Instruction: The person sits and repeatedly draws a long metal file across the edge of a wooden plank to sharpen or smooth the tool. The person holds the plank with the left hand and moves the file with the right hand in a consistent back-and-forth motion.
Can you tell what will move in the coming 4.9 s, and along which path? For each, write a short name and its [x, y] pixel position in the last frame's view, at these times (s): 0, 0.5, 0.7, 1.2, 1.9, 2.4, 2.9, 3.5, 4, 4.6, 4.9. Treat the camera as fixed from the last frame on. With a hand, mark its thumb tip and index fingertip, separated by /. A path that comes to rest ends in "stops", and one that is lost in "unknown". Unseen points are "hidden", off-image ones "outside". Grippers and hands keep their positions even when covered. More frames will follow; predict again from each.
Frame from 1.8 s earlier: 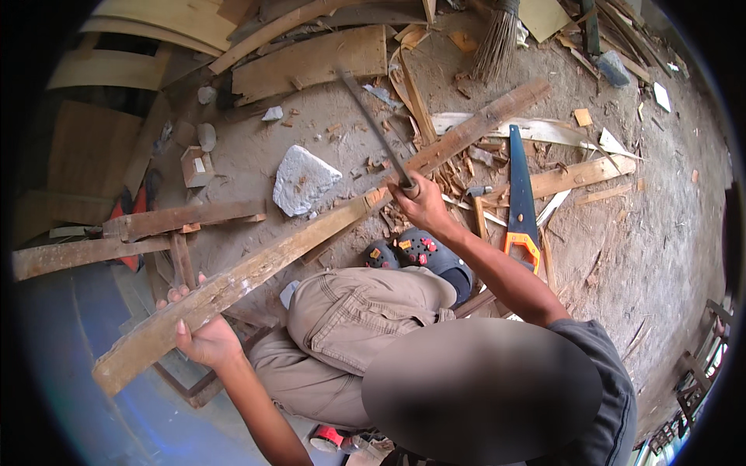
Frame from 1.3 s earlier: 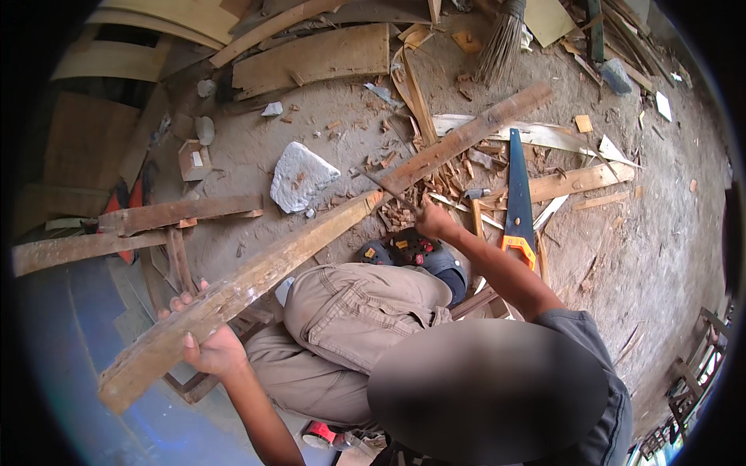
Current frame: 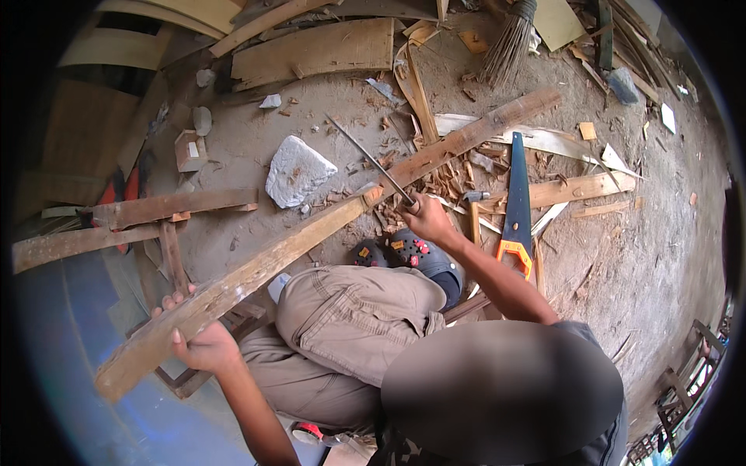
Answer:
wooden plank with a tapered end: [240, 282] [240, 267] [243, 274] [251, 271] [254, 269] [252, 274] [241, 272] [211, 295] [217, 288] [230, 275] [234, 280]
long metal blade (file) with a wooden handle: [375, 164] [394, 188] [381, 160] [397, 190] [405, 191] [391, 193] [392, 157] hidden [463, 187] [400, 221] [405, 213]
left hand: [174, 328]/[159, 301] [165, 314]/[163, 294] [168, 322]/[169, 300] [169, 322]/[171, 301] [169, 318]/[173, 300] [164, 314]/[169, 299] [160, 317]/[165, 286] [159, 307]/[159, 287] [149, 327]/[158, 289] [146, 313]/[147, 288] [162, 339]/[152, 308]
right hand: [408, 211]/[412, 207] [413, 215]/[419, 210] [409, 209]/[413, 205] [414, 211]/[418, 209] [416, 214]/[421, 208] [418, 233]/[425, 236] [418, 192]/[420, 193] [603, 76]/[599, 100] [439, 248]/[445, 255] [402, 251]/[411, 248] [408, 250]/[417, 250]

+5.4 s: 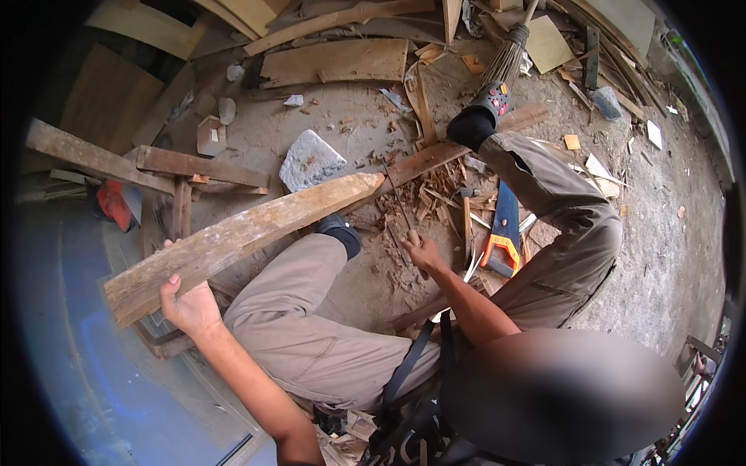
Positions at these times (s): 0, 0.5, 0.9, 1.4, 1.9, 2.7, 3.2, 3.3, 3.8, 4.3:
wooden plank with a tapered end: [242, 235] [239, 234] [244, 236] [249, 234] [243, 242] [240, 241] [239, 236] [236, 240] [233, 245] [233, 248]
long metal blade (file) with a wooden handle: [401, 210] [426, 34] [396, 188] [409, 35] [398, 187] [400, 193] [388, 177] [386, 127] [393, 207] [379, 66]
left hand: [172, 276]/[162, 247] [172, 274]/[161, 243] [176, 277]/[167, 249] [181, 279]/[169, 247] [185, 284]/[168, 251] [186, 294]/[160, 247] [180, 288]/[156, 242] stops
right hand: [404, 240]/[411, 244] [408, 81]/[416, 97] [397, 221]/[404, 226] [388, 84]/[403, 98] [405, 231]/[411, 234] [406, 220]/[414, 226] [396, 211]/[403, 213] [390, 177]/[397, 183] [405, 242]/[414, 244] [377, 138]/[391, 148]

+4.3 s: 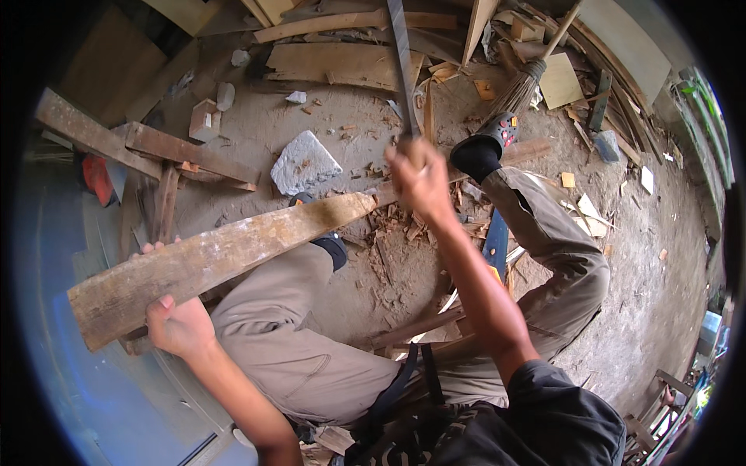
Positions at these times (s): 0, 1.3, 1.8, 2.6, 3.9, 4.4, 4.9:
long metal blade (file) with a wooden handle: [404, 82] [398, 203] [392, 199] [384, 215] [386, 200] [396, 215] [381, 116]
left hand: [160, 300]/[137, 250] [161, 315]/[135, 262] [158, 298]/[136, 252] [160, 307]/[136, 259] stops
right hand: [390, 157]/[401, 169] [400, 243]/[409, 243] [393, 234]/[399, 234] [394, 258]/[403, 260] [391, 240]/[400, 241] [399, 249]/[407, 251] [382, 206]/[389, 208]

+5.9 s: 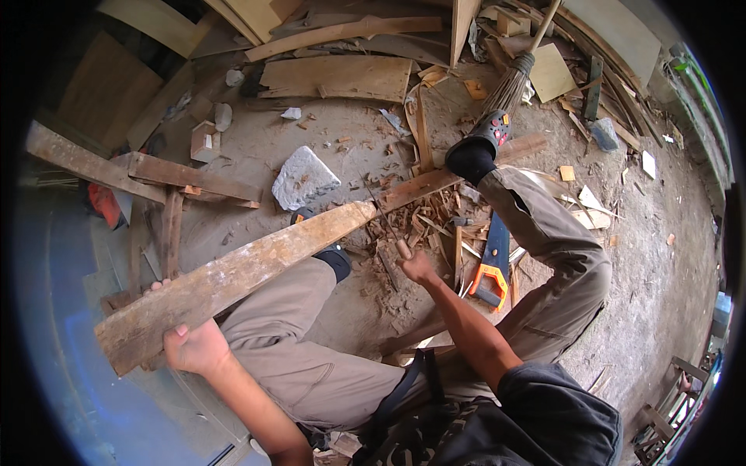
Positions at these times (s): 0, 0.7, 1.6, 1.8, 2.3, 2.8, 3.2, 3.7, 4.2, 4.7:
long metal blade (file) with a wooden handle: [388, 221] [390, 232] [396, 230] [385, 184] [383, 233] [376, 189] [392, 233] [388, 225] [387, 228] [388, 141]
left hand: [178, 332]/[150, 286] [174, 329]/[152, 287] [150, 311]/[149, 291] [143, 317]/[145, 300] [140, 318]/[145, 298] [138, 326]/[146, 298] [139, 324]/[146, 296] [139, 324]/[145, 298] [142, 329]/[146, 299] [142, 330]/[148, 302]
right hand: [398, 261]/[409, 259] [404, 271]/[413, 274] [397, 264]/[403, 271] [385, 231]/[394, 236] [390, 270]/[397, 274] [384, 238]/[390, 242] [396, 262]/[401, 266] [393, 261]/[402, 265] [393, 262]/[400, 267] [378, 216]/[384, 224]

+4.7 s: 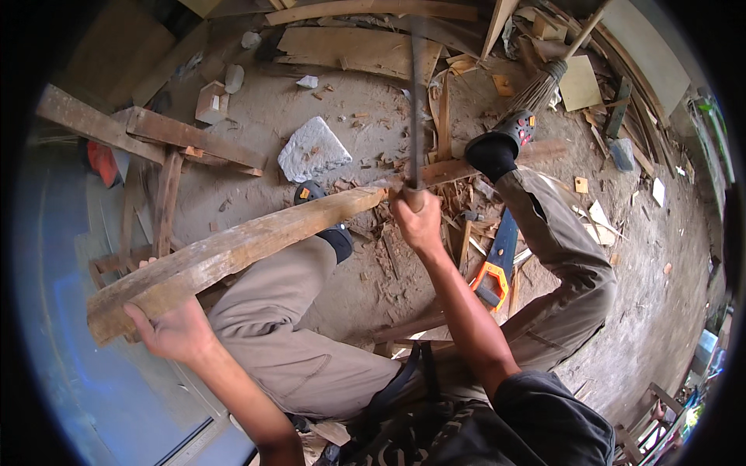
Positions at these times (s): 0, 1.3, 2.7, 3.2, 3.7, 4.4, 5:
long metal blade (file) with a wooden handle: [416, 122] [401, 215] [391, 191] [398, 215] [400, 176] [394, 209] [414, 223]
right hand: [395, 200]/[399, 208] [401, 235]/[407, 241] [391, 228]/[401, 233] [403, 253]/[407, 250] [397, 218]/[401, 227] [400, 251]/[405, 255] [401, 240]/[407, 245]

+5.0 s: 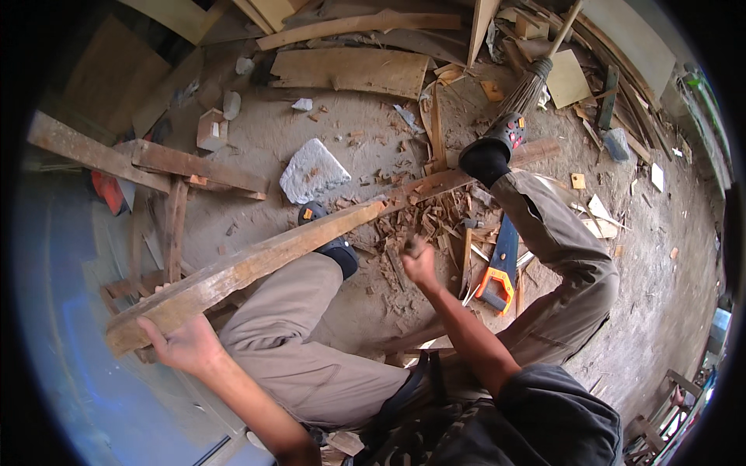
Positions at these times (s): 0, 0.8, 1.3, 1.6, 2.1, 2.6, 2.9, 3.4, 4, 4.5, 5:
long metal blade (file) with a wooden handle: [413, 236] [479, 138] [394, 227] [417, 118] [398, 236] [447, 144] [395, 243] [390, 221] [409, 205] [419, 233] [382, 218]
left hand: [141, 320]/[144, 294] [136, 328]/[144, 298] [130, 330]/[140, 298] [130, 334]/[142, 305] [129, 340]/[141, 307] [132, 327]/[143, 310] [132, 325]/[141, 308] [132, 327]/[142, 299] [131, 328]/[140, 298] [133, 323]/[143, 298] [131, 332]/[137, 307]
right hand: [402, 254]/[408, 258] [399, 205]/[410, 212] [403, 262]/[411, 267] [393, 203]/[402, 213] [404, 277]/[409, 285] [401, 217]/[411, 229] [403, 274]/[410, 280] [393, 256]/[401, 263] [407, 236]/[416, 243] [402, 239]/[409, 243] [396, 256]/[405, 260]

